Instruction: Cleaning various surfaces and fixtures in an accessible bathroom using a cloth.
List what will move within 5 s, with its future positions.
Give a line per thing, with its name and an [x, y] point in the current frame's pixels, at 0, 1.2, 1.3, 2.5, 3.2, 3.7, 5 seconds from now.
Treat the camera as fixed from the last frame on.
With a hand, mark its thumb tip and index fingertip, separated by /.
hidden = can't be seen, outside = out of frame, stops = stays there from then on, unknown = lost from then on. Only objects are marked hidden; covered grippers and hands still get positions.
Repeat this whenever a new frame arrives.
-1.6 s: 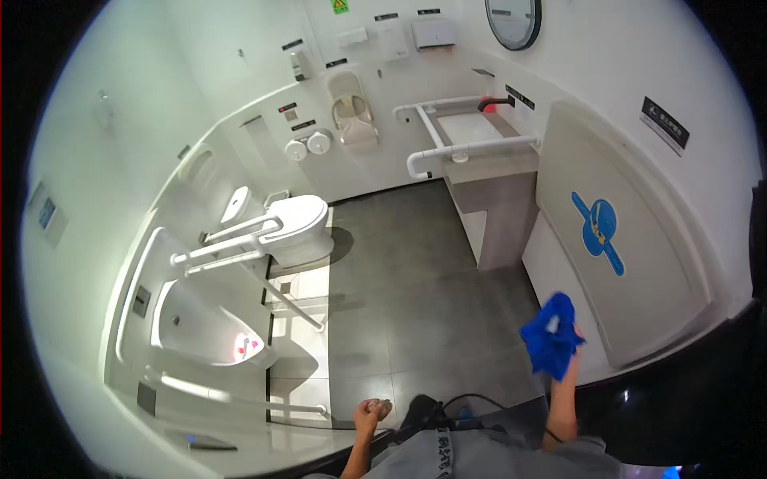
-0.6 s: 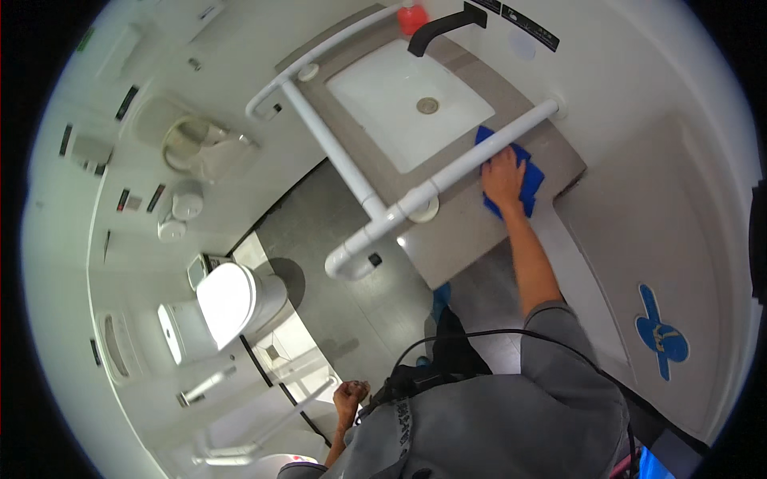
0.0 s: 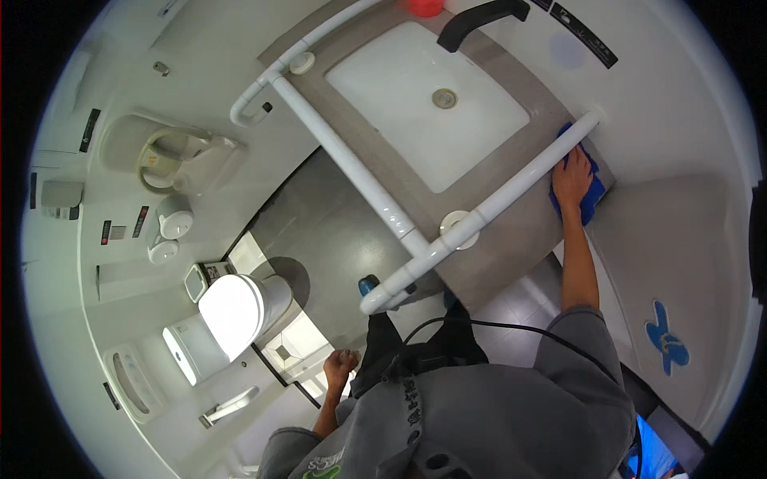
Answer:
blue cleaning cloth: [580, 180] [308, 98] [311, 97] [321, 87] [368, 4] [332, 35] [400, 33]
crumpled brown paper scrap: [351, 358] [235, 154] [231, 139] [260, 100] [254, 105] [255, 103] [416, 1]
left hand: [350, 355]/[348, 355] [239, 162]/[239, 158] [234, 150]/[233, 145] [257, 103]/[258, 98] [252, 110]/[251, 106] [251, 108]/[252, 104] outside
right hand: [561, 162]/[573, 145] [303, 69]/[313, 60] [306, 71]/[315, 62] [329, 82]/[328, 67] [356, 11]/[349, 4] [332, 32]/[327, 26] [375, 30]/[384, 16]

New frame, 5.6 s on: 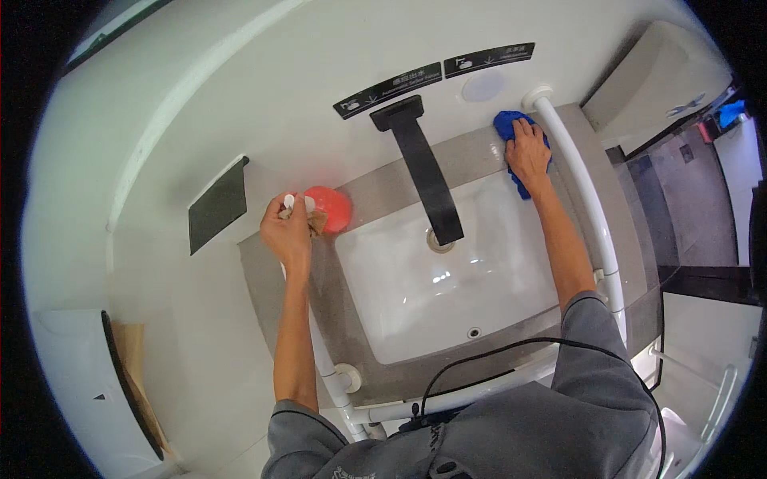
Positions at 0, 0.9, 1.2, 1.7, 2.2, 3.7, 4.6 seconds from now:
blue cleaning cloth: [520, 146] [573, 178] [588, 170] [581, 139] [623, 319] [470, 222] [390, 124]
crumpled brown paper scrap: [315, 223] [353, 306] [376, 343] [447, 337] [423, 370] [351, 440] hidden
left hand: [296, 199]/[294, 198] [338, 282]/[336, 277] [359, 320]/[358, 315] [433, 311]/[431, 309] [412, 344]/[410, 339] [346, 432]/[344, 430] [348, 434]/[346, 432]
right hand: [508, 143]/[511, 123] [571, 155]/[577, 149] [575, 167]/[574, 152] [583, 144]/[582, 124] [631, 315]/[640, 301] [481, 230]/[465, 206] [383, 134]/[360, 130]

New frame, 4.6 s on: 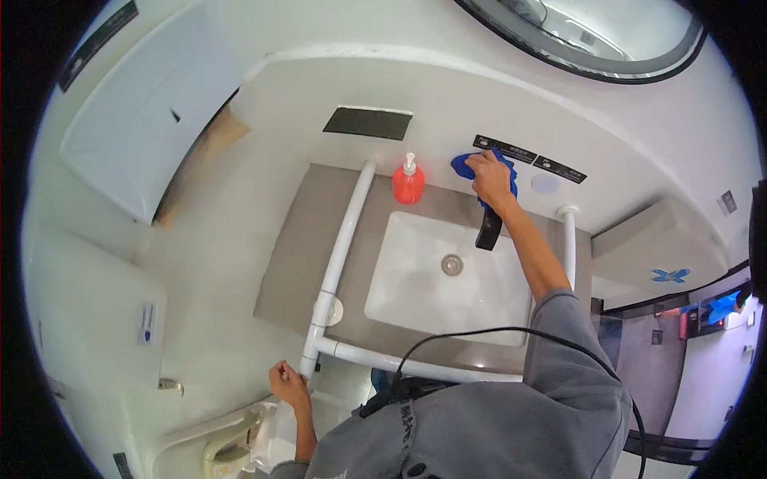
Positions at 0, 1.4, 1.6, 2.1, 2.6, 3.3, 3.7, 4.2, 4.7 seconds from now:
blue cleaning cloth: [488, 171] [361, 117] [362, 123] [64, 113] [218, 8] hidden [100, 335] hidden [90, 110]
left hand: [286, 367]/[284, 365] [290, 372]/[288, 371] [291, 371]/[290, 370] [296, 364]/[294, 363] [303, 360]/[300, 361] [302, 356]/[298, 353] stops
right hand: [480, 174]/[470, 162] [329, 131]/[315, 124] [344, 131]/[332, 118] [97, 100]/[71, 99] outside unknown

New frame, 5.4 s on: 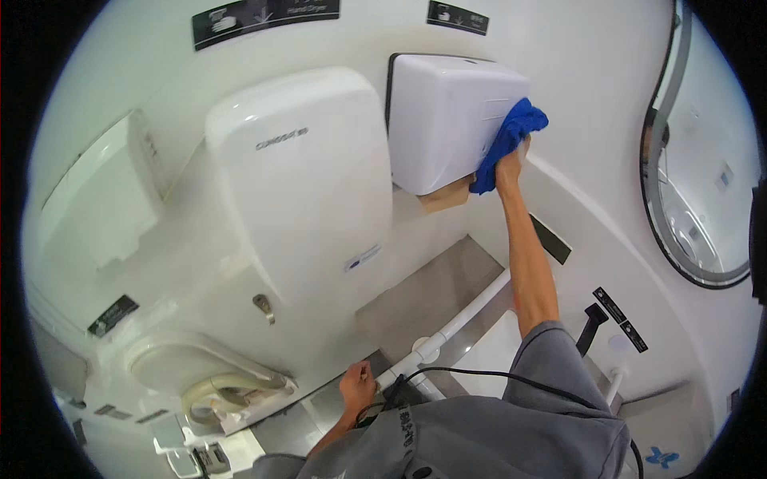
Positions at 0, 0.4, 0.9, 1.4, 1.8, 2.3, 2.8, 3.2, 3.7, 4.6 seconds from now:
blue cleaning cloth: [508, 141] [439, 103] [354, 66] [184, 284] [158, 365] [229, 384] [312, 399] [230, 401] [152, 432] [175, 418]
fold-down child seat with beige guard bar: [234, 400] [234, 400] [234, 400] [234, 400] [240, 397] [260, 426] [259, 436] [236, 442] [222, 406] [196, 416]
left hand: [369, 368]/[366, 365] [368, 366]/[366, 363] [371, 369]/[367, 367] [215, 412]/[192, 407] [216, 417]/[198, 412] [273, 467]/[260, 461] [284, 467]/[272, 459] [257, 455]/[242, 448] [236, 426]/[222, 417] outside
right hand: [507, 134]/[515, 126] [447, 114]/[469, 88] [351, 43]/[354, 14] unknown

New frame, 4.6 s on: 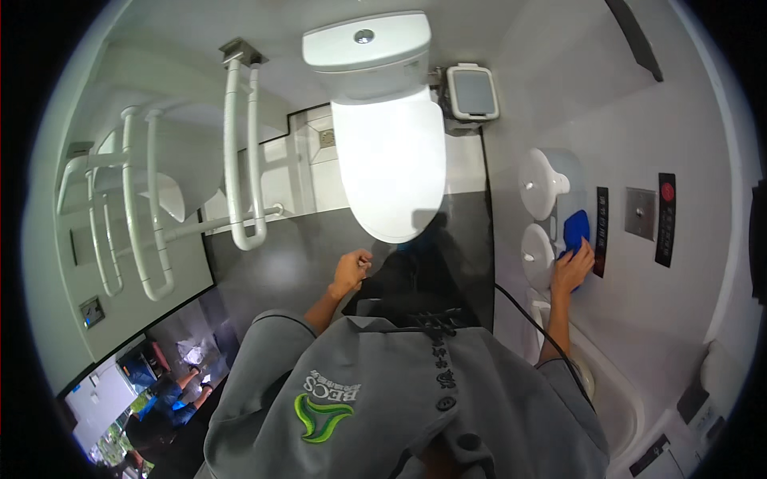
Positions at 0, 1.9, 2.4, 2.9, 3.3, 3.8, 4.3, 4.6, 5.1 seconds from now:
blue cleaning cloth: [576, 237] [403, 38] [360, 42] outside [643, 71] outside hidden hidden outside
left hand: [367, 266]/[368, 260] [320, 249]/[321, 247] [303, 235]/[303, 233] [308, 206]/[310, 201] [312, 194]/[313, 189] [309, 227]/[309, 225] [319, 236]/[318, 232] [312, 218]/[312, 218] [322, 225]/[322, 224]
right hand: [572, 246]/[584, 232] [405, 45]/[405, 28] [351, 45]/[344, 33] outside [660, 81]/[663, 67] unknown

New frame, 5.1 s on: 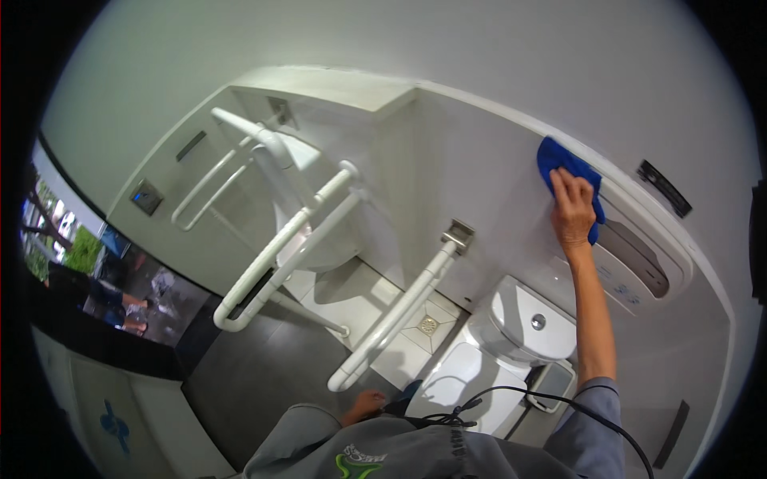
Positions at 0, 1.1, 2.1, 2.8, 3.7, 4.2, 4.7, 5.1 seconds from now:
blue cleaning cloth: [568, 177] [380, 346] [322, 214] [288, 338] [379, 241] [271, 336] [260, 298] [325, 201]
crumpled brown paper scrap: hidden hidden hidden [218, 315] [234, 257] [241, 257] [237, 259] [218, 218]
left hand: [382, 400]/[382, 398] [308, 454]/[310, 454] [233, 376]/[235, 378] [221, 307]/[222, 309] [241, 250]/[243, 251] [245, 254]/[247, 254] [242, 256]/[244, 257] [221, 210]/[225, 206]
right hand: [568, 201]/[561, 177] [387, 336]/[393, 322] [319, 203]/[329, 193] [292, 334]/[299, 327] [384, 232]/[395, 243] [269, 343]/[275, 345] [262, 289]/[272, 307] [311, 195]/[339, 202]

